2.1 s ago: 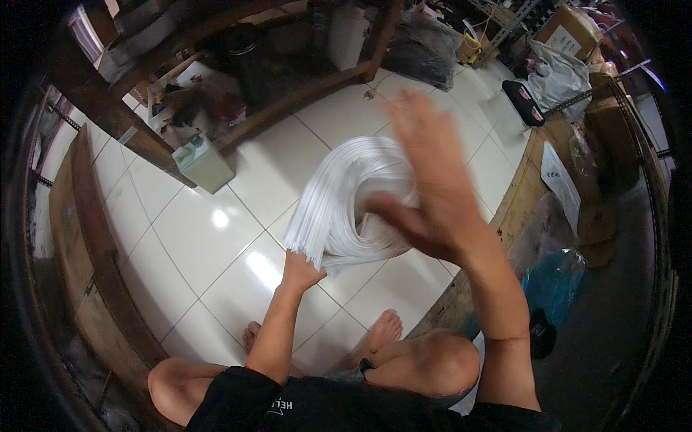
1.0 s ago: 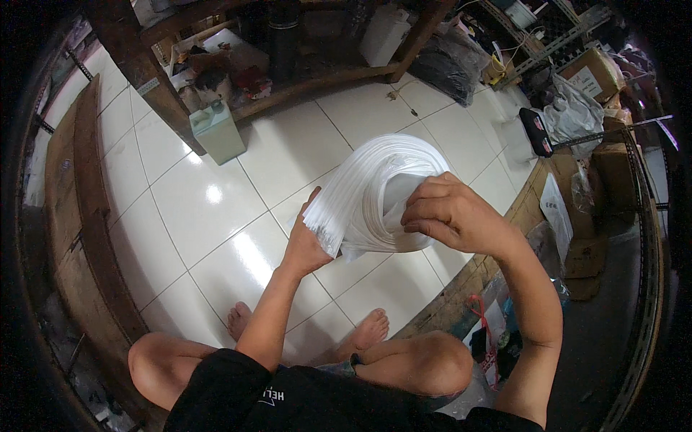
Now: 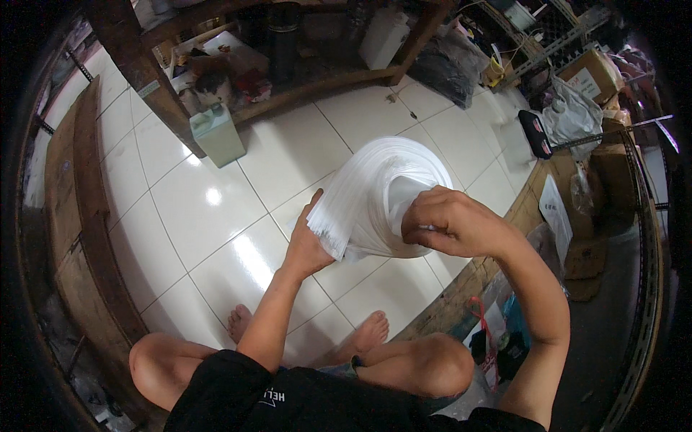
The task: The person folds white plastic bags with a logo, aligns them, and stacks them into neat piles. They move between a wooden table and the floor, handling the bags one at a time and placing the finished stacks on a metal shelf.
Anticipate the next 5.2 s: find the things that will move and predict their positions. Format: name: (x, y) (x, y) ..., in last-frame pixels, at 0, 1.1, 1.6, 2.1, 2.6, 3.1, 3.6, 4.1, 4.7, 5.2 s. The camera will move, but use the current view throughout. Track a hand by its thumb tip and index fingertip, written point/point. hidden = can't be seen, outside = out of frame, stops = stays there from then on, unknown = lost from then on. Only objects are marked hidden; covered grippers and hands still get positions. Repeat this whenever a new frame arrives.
stack of white plastic bags with logo: (381, 199) (382, 196) (384, 194) (384, 195) (384, 197) (383, 194) (384, 193) (382, 192) (365, 189) (372, 190)
left hand: (346, 248)/(336, 205) (348, 243)/(338, 202) (348, 240)/(335, 197) (351, 241)/(331, 196) (355, 242)/(325, 191) (353, 240)/(336, 194) (351, 241)/(341, 199) (355, 243)/(346, 201) (349, 243)/(338, 208) (353, 242)/(342, 202)
right hand: (418, 236)/(413, 232) (414, 226)/(411, 224) (417, 219)/(414, 215) (400, 220)/(400, 217) (400, 228)/(405, 215) (394, 215)/(397, 201) (367, 200)/(388, 200) (359, 205)/(376, 197) (338, 204)/(349, 189) (369, 227)/(378, 194)

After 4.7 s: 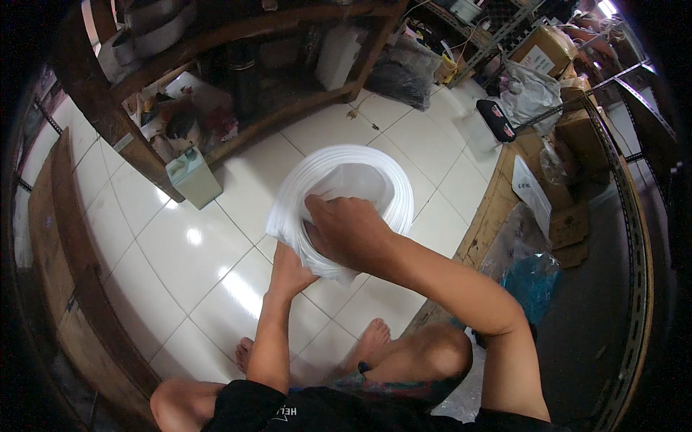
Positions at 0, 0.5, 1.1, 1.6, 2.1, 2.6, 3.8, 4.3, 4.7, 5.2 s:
stack of white plastic bags with logo: (342, 208) (349, 208) (350, 208) (351, 208) (351, 203) (359, 214) (353, 211) (350, 226) (356, 220) (343, 219)
left hand: (336, 261)/(319, 230) (339, 260)/(322, 224) (339, 261)/(322, 224) (337, 264)/(321, 232) (335, 262)/(321, 229) (332, 269)/(320, 235) (315, 271)/(310, 242) (322, 288)/(316, 258) (332, 272)/(333, 259) (306, 208)/(310, 212)
right hand: (319, 227)/(327, 212) (352, 244)/(355, 212) (351, 252)/(373, 243) (357, 264)/(365, 226) (313, 276)/(307, 164) (355, 155)/(373, 94) (364, 269)/(401, 214) (327, 276)/(349, 249) (336, 268)/(347, 252) (395, 217)/(395, 208)

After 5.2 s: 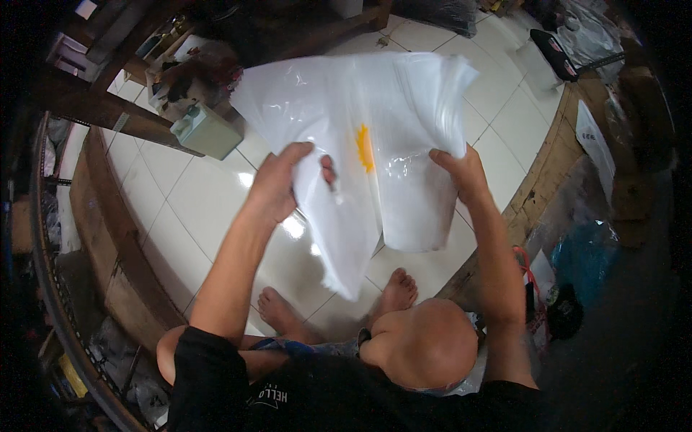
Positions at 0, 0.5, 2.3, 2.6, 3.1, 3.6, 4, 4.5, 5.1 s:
stack of white plastic bags with logo: (362, 157) (355, 185) (360, 184) stops
left hand: (309, 147)/(317, 152) (280, 188)/(283, 190) (277, 186)/(279, 192) (279, 183)/(280, 189) stops
right hand: (432, 155)/(434, 144) (402, 168)/(412, 139) (440, 184)/(446, 159) (428, 237)/(418, 225) (427, 233)/(418, 222) (426, 234)/(420, 223) (433, 236)/(425, 224) (430, 243)/(423, 234) (422, 238)/(421, 223)

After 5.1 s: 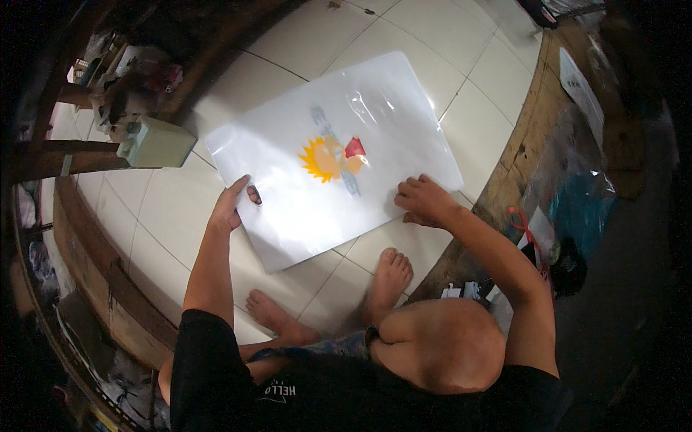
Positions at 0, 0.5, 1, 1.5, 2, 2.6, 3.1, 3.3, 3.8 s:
left hand: (247, 176)/(250, 183) (247, 184)/(250, 190) (249, 186)/(249, 191) (273, 186)/(244, 173) (395, 210)/(374, 181) (328, 244)/(292, 218) (331, 231)/(296, 203) (383, 139)/(356, 107) (301, 132)/(274, 111)
right hand: (407, 211)/(403, 195) (426, 133)/(430, 132) (401, 185)/(402, 145) (398, 192)/(397, 152) (399, 189)/(397, 152) (401, 181)/(398, 142) (371, 109)/(370, 73) stops

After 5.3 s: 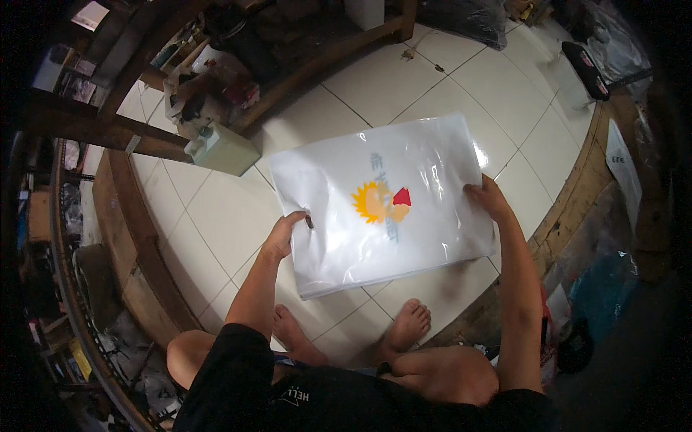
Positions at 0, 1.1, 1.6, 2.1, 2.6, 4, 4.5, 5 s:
stack of white plastic bags with logo: (382, 202) (355, 207) (352, 217) (369, 198) (364, 173) (364, 181) (390, 191) (396, 189)
left hand: (304, 212)/(311, 213) (328, 208)/(326, 201) (335, 221)/(321, 208) (348, 231)/(327, 204) (334, 235)/(324, 208) (333, 224)/(326, 196) (353, 251)/(355, 232) (354, 255)/(354, 234)
right hand: (466, 187)/(468, 180) (379, 218)/(399, 193) (360, 195)/(376, 187) (426, 209)/(420, 177) (239, 258)/(214, 158) (393, 254)/(450, 173) (361, 247)/(371, 227) (377, 237)/(387, 225)

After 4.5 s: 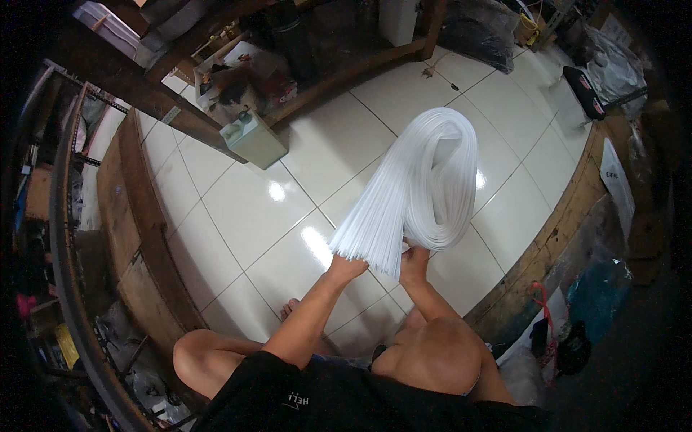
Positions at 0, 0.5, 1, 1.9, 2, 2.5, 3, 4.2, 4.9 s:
stack of white plastic bags with logo: (413, 189) (416, 188) (395, 175) (386, 214) stops
left hand: (375, 244)/(377, 226) (373, 251)/(373, 231) (351, 189)/(354, 197) (315, 210)/(317, 216) (315, 210)/(317, 215) (310, 212)/(313, 217) stops
right hand: (384, 240)/(395, 221) (400, 230)/(409, 220) (454, 191)/(458, 176) (407, 220)/(403, 219) (428, 215)/(424, 211) (466, 192)/(473, 185) (452, 198)/(461, 179) (413, 227)/(412, 206) (459, 213)/(462, 193)

